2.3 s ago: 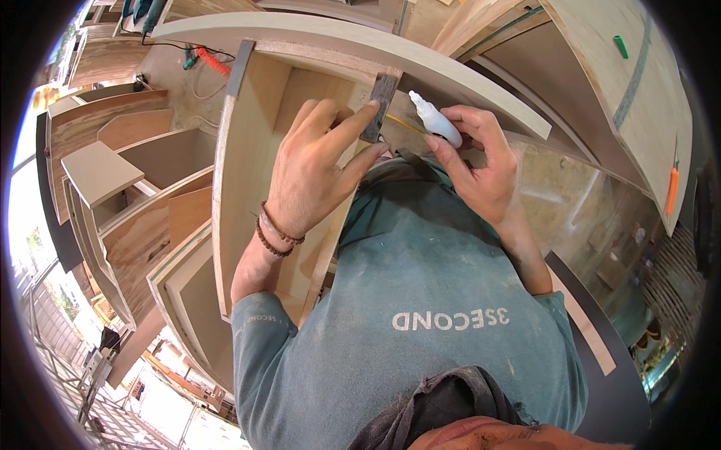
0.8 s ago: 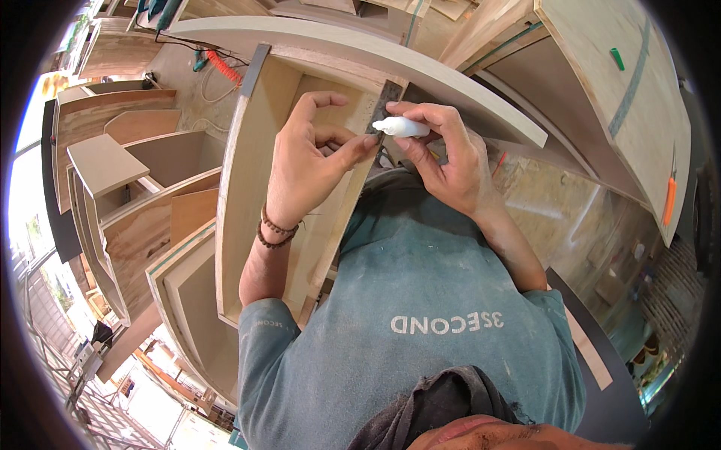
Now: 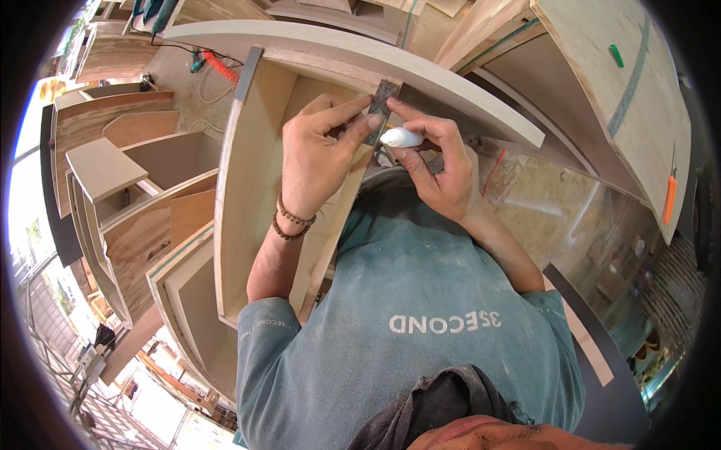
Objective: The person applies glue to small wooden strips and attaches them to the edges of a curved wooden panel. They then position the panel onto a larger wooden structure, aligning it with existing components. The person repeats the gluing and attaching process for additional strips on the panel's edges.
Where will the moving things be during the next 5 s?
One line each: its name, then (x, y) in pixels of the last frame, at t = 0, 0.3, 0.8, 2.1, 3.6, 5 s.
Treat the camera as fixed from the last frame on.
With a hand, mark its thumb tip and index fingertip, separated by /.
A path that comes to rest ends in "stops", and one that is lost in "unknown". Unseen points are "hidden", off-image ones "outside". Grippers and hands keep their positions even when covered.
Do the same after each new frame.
small white glue bottle: (401, 137) (403, 136) (421, 128) (436, 120) (374, 193) hidden
short dark edging strip: (381, 110) (381, 111) (383, 110) (385, 107) (386, 111) (356, 109)
left hand: (376, 123)/(368, 99) (375, 123)/(366, 101) (380, 120)/(370, 102) (371, 123)/(381, 95) (373, 130)/(384, 93) (339, 144)/(345, 119)
right hand: (399, 148)/(408, 123) (400, 148)/(408, 123) (417, 144)/(429, 119) (436, 130)/(444, 106) (382, 195)/(381, 188) unknown

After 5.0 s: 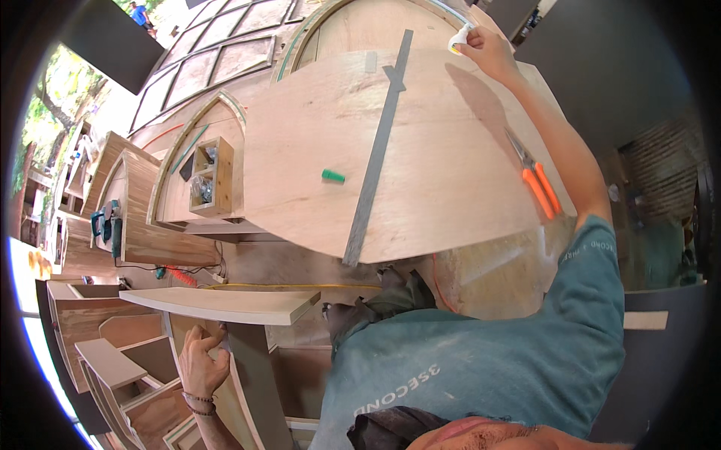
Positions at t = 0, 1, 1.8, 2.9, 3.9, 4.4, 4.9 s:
small white glue bottle: (460, 40) (437, 39) stops
long grey edging strip: (380, 146) (370, 149) (332, 122) (393, 31) stops
green bottle cap: (333, 177) (333, 177) (333, 177) (289, 82) (312, 60) stops
small pale strip piece: (371, 62) hidden hidden (253, 76) hidden hidden hidden
orange-handled shears: (534, 175) (534, 175) (534, 175) (534, 175) (480, 128) (480, 101) (480, 101)
left hand: (220, 352)/(221, 335) (218, 330)/(207, 311) (292, 152)/(283, 119) (297, 83)/(284, 85) (308, 175)/(287, 160) (306, 277)/(269, 285) (310, 192)/(245, 201)
right hand: (455, 48)/(464, 42) (403, 84)/(367, 70) (392, 62)/(373, 51) (447, 5)/outside (504, 128)/(496, 104) (547, 130)/(546, 129) (546, 142)/(546, 141)

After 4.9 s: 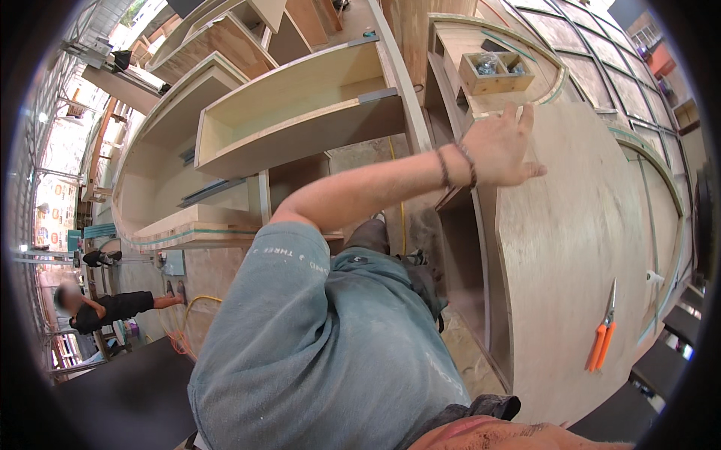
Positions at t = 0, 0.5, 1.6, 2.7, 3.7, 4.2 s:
curved plywood panel: (569, 259) (567, 260) (342, 123) (287, 120) (268, 131) (270, 138)
left hand: (541, 169)/(517, 108) (544, 108)/(524, 108) (200, 38)/(209, 50) (163, 151)/(170, 161) (174, 159)/(176, 171) (175, 153)/(178, 159)
right hand: (559, 401)/(558, 401) outside/(522, 441) (577, 372)/(590, 339) (379, 159)/(391, 158) (429, 161)/(421, 153) (441, 155)/(427, 150)

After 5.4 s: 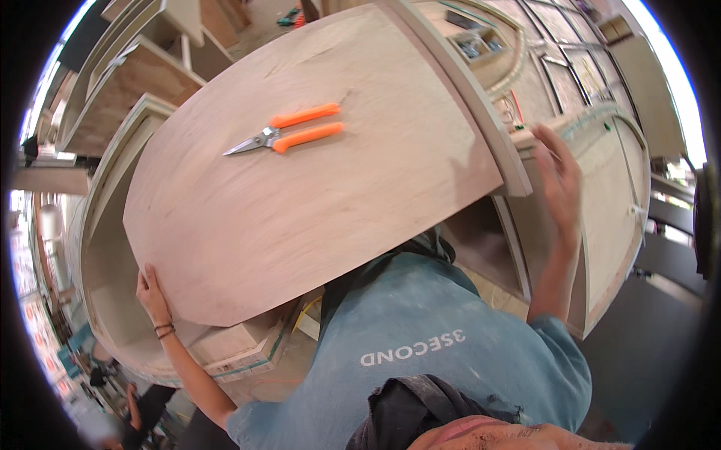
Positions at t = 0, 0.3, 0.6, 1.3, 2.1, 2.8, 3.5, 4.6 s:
curved plywood panel: (310, 169) (309, 171) (308, 168) (278, 173) (252, 203) (166, 272) stops
wooden drawer with wide grey front: (467, 90) (467, 90) (459, 90) (445, 79) (403, 82) (280, 172) (230, 223) (214, 211)
left hand: (146, 266)/(150, 264) (146, 265)/(151, 263) (147, 267)/(148, 264) (154, 264)/(151, 264) (141, 292)/(127, 294) (251, 335)/(221, 329) (276, 317)/(235, 331) (266, 314)/(226, 333)
right hand: (540, 148)/(533, 136) (504, 141)/(500, 127) (487, 166)/(502, 126) (485, 186)/(501, 121) (466, 137)/(455, 131) (334, 232)/(305, 204) (278, 263)/(233, 249) (255, 226)/(222, 250)

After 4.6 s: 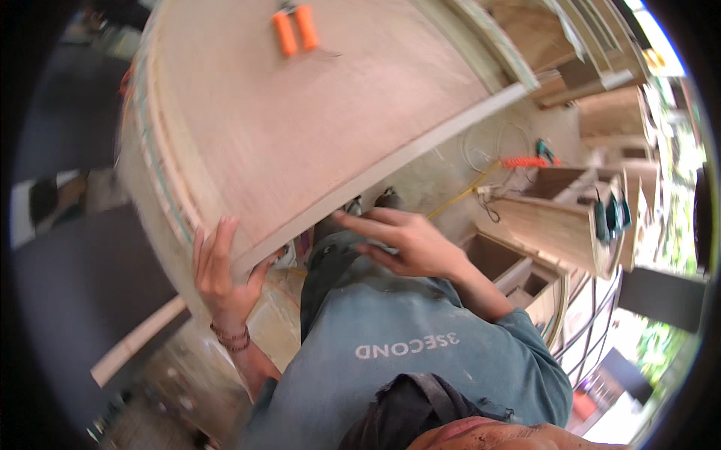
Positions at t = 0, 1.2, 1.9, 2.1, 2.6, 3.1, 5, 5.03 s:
curved plywood panel: (310, 96) (316, 103) (322, 89) (312, 111) (312, 97) (305, 88) (299, 59) (299, 58)
wooden drawer with wide grey front: (383, 169) (373, 184) stops
left hand: (267, 256)/(234, 219) (286, 251)/(255, 218) (274, 252)/(253, 219) (274, 260)/(242, 235) (293, 247)/(221, 211) (294, 248)/(243, 205) (213, 31)/(175, 37) (213, 30)/(174, 36)
right hand: (373, 248)/(346, 215) (326, 185)/(303, 175) (460, 111)/(458, 88) (460, 112)/(458, 87) (447, 120)/(417, 94) (443, 123)/(414, 101) (430, 134)/(388, 91) (430, 134)/(388, 90)

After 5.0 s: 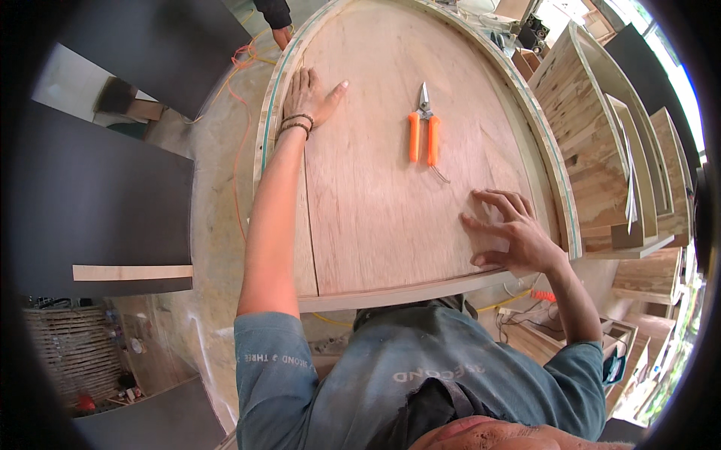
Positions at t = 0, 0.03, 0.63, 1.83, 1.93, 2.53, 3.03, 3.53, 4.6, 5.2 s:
curved plywood panel: (406, 152) (406, 151) (411, 153) (405, 152) (405, 152) (408, 152) (408, 151) (409, 154) (388, 168) (414, 172)
left hand: (344, 86)/(308, 68) (345, 84)/(309, 66) (343, 85)/(307, 67) (343, 79)/(308, 67) (341, 79)/(307, 67) (343, 79)/(309, 64) (348, 67)/(315, 53) (351, 49)/(328, 38) (330, 28)/(326, 16) (387, 228)/(403, 194)
right hand: (480, 267)/(465, 222) (480, 267)/(466, 222) (469, 84)/(473, 67) (468, 75)/(474, 58) (467, 74)/(474, 58) (468, 75)/(475, 59) (468, 77)/(474, 61) (468, 78)/(474, 62) (444, 70)/(451, 56) (459, 79)/(467, 73)

